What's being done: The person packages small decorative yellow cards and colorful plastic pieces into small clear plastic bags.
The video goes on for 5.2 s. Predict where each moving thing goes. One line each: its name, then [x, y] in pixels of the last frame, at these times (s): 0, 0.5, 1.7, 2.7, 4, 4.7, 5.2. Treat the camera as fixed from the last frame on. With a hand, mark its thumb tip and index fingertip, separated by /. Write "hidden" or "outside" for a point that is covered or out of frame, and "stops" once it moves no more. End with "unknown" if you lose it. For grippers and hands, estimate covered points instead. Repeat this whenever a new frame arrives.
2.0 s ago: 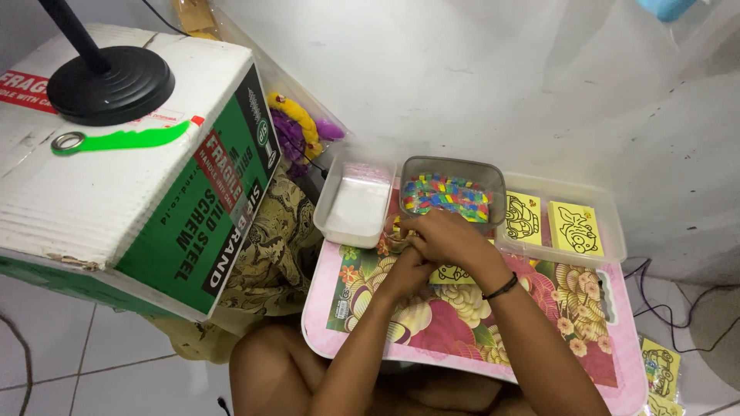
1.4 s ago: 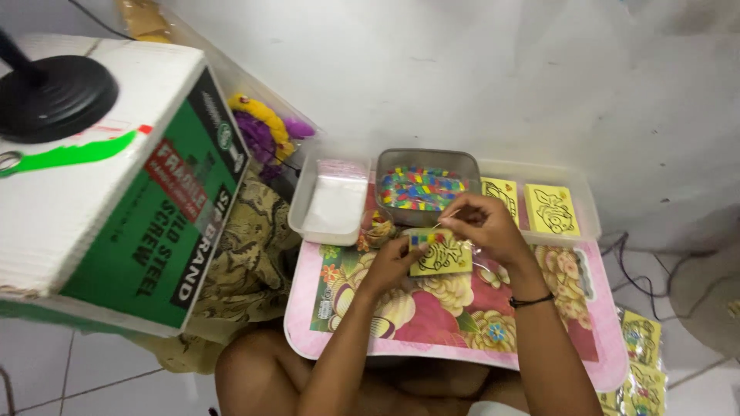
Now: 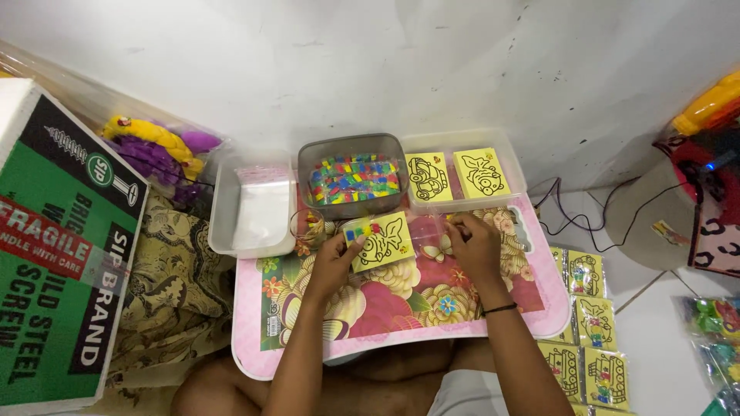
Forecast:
right hand: [447, 224]/[453, 224] [449, 223]/[455, 225] [451, 223]/[457, 223] [446, 225]/[455, 226] [453, 221]/[458, 216] [454, 221]/[458, 216] [460, 218]/[465, 214]

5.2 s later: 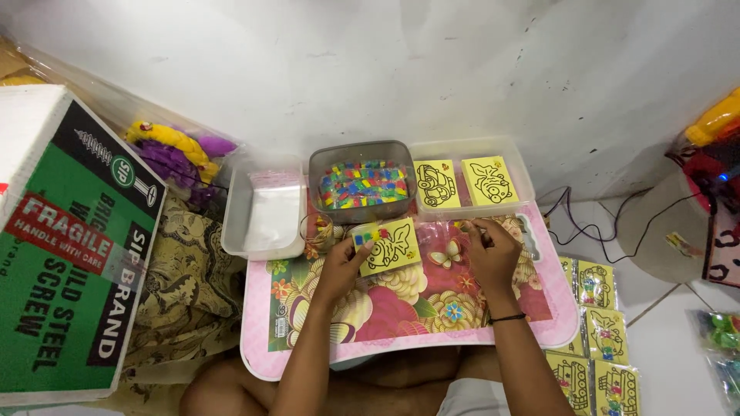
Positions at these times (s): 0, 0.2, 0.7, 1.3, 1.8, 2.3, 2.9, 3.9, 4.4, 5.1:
small clear plastic bag: [438, 240] [439, 241] [439, 240] [438, 239] [437, 239] [438, 241] [430, 244] [427, 250] [425, 248] [421, 249]
left hand: [370, 244]/[376, 245] [372, 243]/[377, 244] [371, 243]/[377, 245] [371, 243]/[376, 245] [370, 243]/[376, 244] [370, 242]/[377, 243] [373, 246]/[378, 249] [387, 262]/[385, 253] [384, 256]/[383, 249] [382, 252]/[382, 247]
right hand: [469, 223]/[474, 220] [465, 226]/[469, 223] [470, 223]/[474, 222] [462, 228]/[466, 225] [458, 230]/[469, 214] [457, 227]/[466, 213] [437, 246]/[432, 242] [412, 257]/[416, 255] [415, 253]/[415, 248] [416, 252]/[409, 250]

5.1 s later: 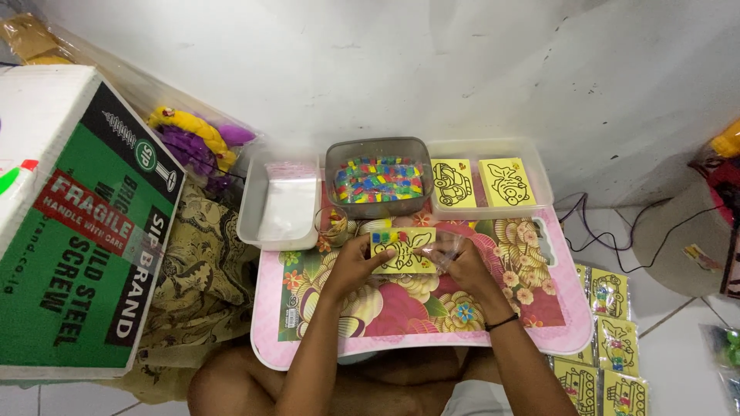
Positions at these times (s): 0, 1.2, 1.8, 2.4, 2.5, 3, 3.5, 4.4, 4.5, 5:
yellow card with fish drawing: [404, 251] [406, 255] [401, 249] [399, 243] [396, 239] [421, 241] [426, 252] [415, 257] stops
small clear plastic bag: [432, 250] [432, 254] [426, 247] [416, 239] [409, 234] [424, 237] [427, 247] [417, 251] stops
strip of colorful plastic pieces: [388, 238] [394, 246] [387, 242] [383, 240] [379, 238] [410, 251] [419, 266] [409, 271] stops
left hand: [394, 251]/[393, 246] [396, 256]/[395, 248] [392, 252]/[392, 246] [390, 247]/[389, 238] [387, 245]/[389, 241] [422, 257]/[421, 262] [409, 256]/[407, 236] [408, 257]/[405, 234] [404, 251]/[404, 237] [391, 240]/[386, 224]
right hand: [428, 253]/[420, 251] [427, 253]/[417, 248] [482, 233]/[454, 230] [485, 228]/[473, 237] [495, 227]/[475, 239] [443, 244]/[438, 242] [445, 246]/[439, 244] [439, 243]/[436, 244] [439, 243]/[436, 244] [438, 245]/[447, 216]

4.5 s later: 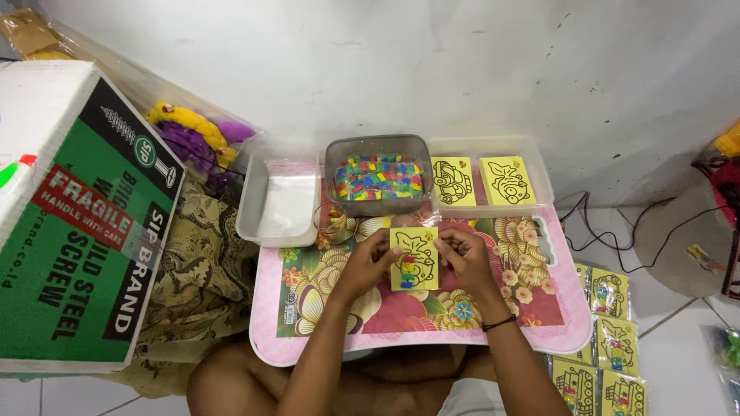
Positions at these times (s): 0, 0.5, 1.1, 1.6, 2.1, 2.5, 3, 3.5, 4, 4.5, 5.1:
left hand: [401, 250]/[401, 236] [388, 239]/[383, 223] [389, 239]/[389, 236] [389, 239]/[385, 236] [385, 236]/[388, 234] [393, 242]/[391, 244] [392, 238]/[389, 242] [392, 240]/[391, 243] [393, 241]/[390, 245] [385, 234]/[382, 239] [382, 233]/[381, 238]
right hand: [437, 242]/[434, 243] [436, 244]/[444, 215] [433, 245]/[432, 229] [439, 236]/[438, 238] [438, 238]/[436, 240] [438, 236]/[437, 237] [422, 255]/[435, 206] [418, 261]/[426, 211] [422, 260]/[425, 215] [424, 267]/[422, 217] [420, 268]/[415, 221]

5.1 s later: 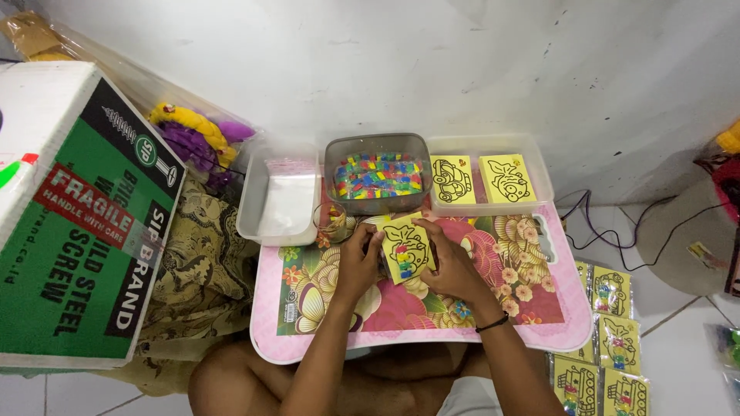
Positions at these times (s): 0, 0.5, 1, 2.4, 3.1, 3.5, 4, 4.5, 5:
right hand: [421, 268]/[416, 220] [429, 255]/[428, 213] [419, 250]/[427, 215] [422, 264]/[425, 214] [422, 266]/[421, 218] [425, 262]/[423, 218] [430, 253]/[431, 214] [421, 247]/[431, 215] [422, 265]/[423, 214]

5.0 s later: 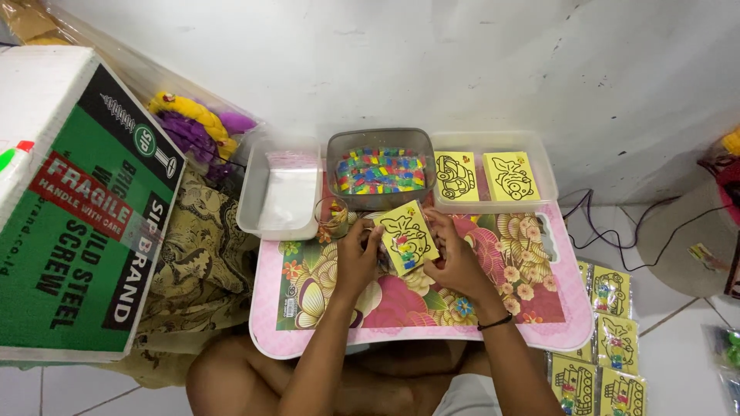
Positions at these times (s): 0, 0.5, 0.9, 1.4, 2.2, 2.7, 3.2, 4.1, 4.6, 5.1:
yellow card with fish drawing: [407, 237] [408, 236] [408, 237] [411, 245] [413, 255] [416, 251] [417, 248] [413, 252] stops
small clear plastic bag: [407, 236] [408, 235] [408, 236] [411, 244] [413, 254] [416, 250] [417, 247] [413, 250] stops
strip of colorful plastic pieces: [405, 251] [407, 251] [405, 252] [406, 260] [406, 269] [410, 265] [410, 261] [405, 265] stops
right hand: [424, 262]/[426, 210] [428, 257]/[430, 212] [430, 257]/[431, 214] [431, 244]/[441, 211] [430, 244]/[441, 204] [429, 245]/[443, 206] [437, 236]/[442, 214] [440, 236]/[435, 229] [436, 237]/[432, 234] [434, 235]/[433, 235]

